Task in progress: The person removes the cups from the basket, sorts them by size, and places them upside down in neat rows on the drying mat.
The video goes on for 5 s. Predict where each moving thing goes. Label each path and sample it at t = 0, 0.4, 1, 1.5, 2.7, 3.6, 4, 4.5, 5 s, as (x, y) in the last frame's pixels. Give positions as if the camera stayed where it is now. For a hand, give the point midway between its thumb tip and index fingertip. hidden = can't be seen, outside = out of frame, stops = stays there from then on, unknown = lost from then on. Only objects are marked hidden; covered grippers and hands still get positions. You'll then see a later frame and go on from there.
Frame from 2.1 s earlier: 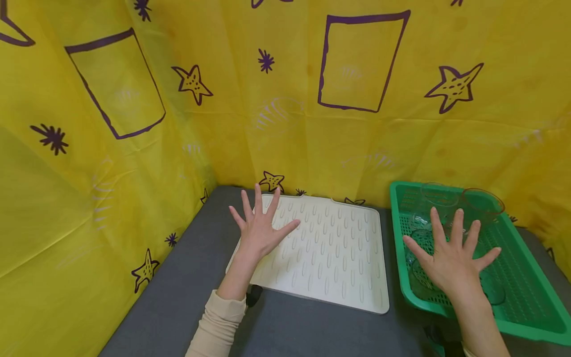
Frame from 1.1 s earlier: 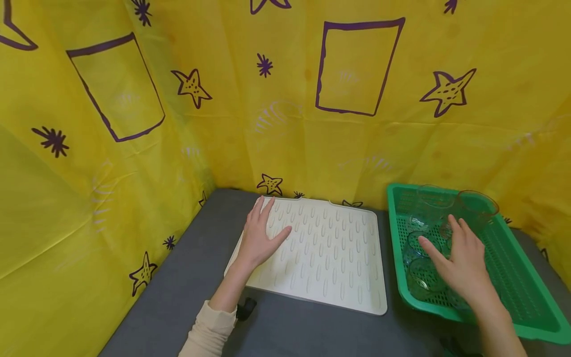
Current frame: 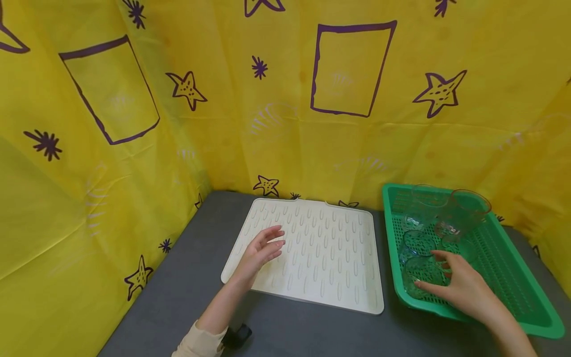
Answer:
yellow-green glass cup: (423, 278) (422, 277) (422, 273) (429, 261) (347, 257) (331, 268) (325, 262) (326, 260) (331, 269)
left hand: (278, 236) (282, 244) (284, 246) (288, 250) (313, 264) (325, 271) (321, 263) (320, 261) (317, 265)
right hand: (425, 269) (422, 272) (423, 270) (429, 258) (349, 254) (328, 267) (332, 267) (330, 268) (332, 276)

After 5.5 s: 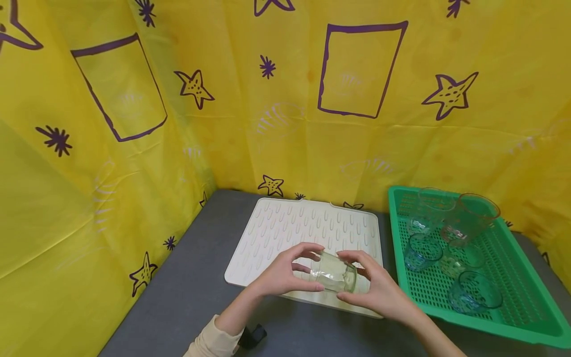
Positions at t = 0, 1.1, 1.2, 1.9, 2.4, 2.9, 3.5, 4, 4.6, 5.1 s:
yellow-green glass cup: (335, 272) (319, 253) (315, 246) (290, 213) (282, 208) stops
left hand: (321, 269) (293, 247) (278, 238) (242, 240) (243, 242) (245, 245) (247, 245) stops
right hand: (335, 277) (324, 253) (320, 245) (290, 209) (280, 204) (277, 204) (294, 209) (348, 227) (446, 253) (472, 275)

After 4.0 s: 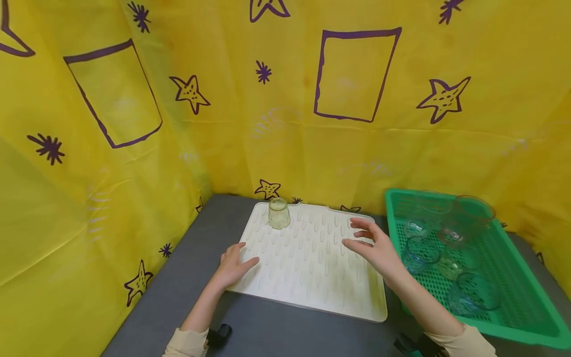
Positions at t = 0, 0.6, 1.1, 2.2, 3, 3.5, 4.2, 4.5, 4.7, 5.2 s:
gray-blue glass cup: (473, 295) (473, 295) (473, 295) (470, 285) (416, 259) (370, 264) (343, 276) (341, 275) (335, 269) (334, 266)
left hand: (246, 253) (246, 254) (246, 254) (249, 250) (284, 248) (316, 266) (337, 279) (337, 279) (332, 273) (331, 268)
right hand: (345, 231) (443, 255) (468, 276) (469, 277) (415, 253) (363, 259) (334, 274) (335, 273) (341, 272) (336, 275)

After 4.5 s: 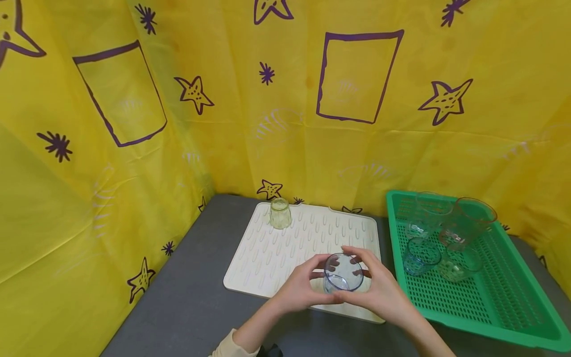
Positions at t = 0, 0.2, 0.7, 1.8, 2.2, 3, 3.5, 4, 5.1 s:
gray-blue glass cup: (342, 275) (335, 268) (335, 265) (338, 276) (334, 270) (320, 232) (312, 220) (306, 218) (307, 218)
left hand: (337, 278) (332, 272) (331, 267) (324, 271) (320, 265) (253, 235) (241, 246) stops
right hand: (336, 273) (342, 272) (337, 275) (340, 275) (338, 272) (323, 233) (311, 217) (305, 213) (327, 215)

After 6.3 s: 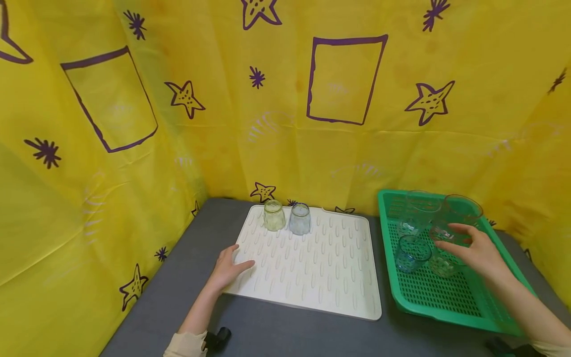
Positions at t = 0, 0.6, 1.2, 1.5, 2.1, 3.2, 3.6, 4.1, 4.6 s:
pale green glass cup: (448, 261) (448, 258) (448, 257) (450, 254) (454, 245) (359, 255) (339, 262) (332, 267) (326, 263)
left hand: (240, 256) (240, 258) (240, 258) (240, 255) (256, 248) (312, 263) (323, 267) (327, 270) (320, 263)
right hand: (444, 234) (452, 251) (453, 253) (455, 249) (459, 240) (358, 248) (336, 257) (327, 266) (333, 268)

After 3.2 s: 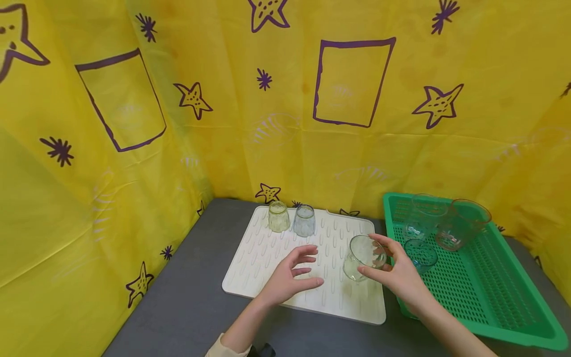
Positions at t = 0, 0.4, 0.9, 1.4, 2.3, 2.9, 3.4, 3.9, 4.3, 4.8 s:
pale green glass cup: (364, 258) (343, 264) (337, 269) (330, 265) (338, 276) (336, 274) (332, 269) (332, 253) (339, 234) (336, 226)
left hand: (316, 265) (327, 269) (332, 273) (325, 265) (324, 268) (319, 268) (314, 264) (283, 245) (249, 246) (245, 255)
right hand: (363, 251) (340, 259) (331, 268) (337, 271) (336, 281) (337, 273) (338, 270) (339, 251) (339, 231) (335, 221)

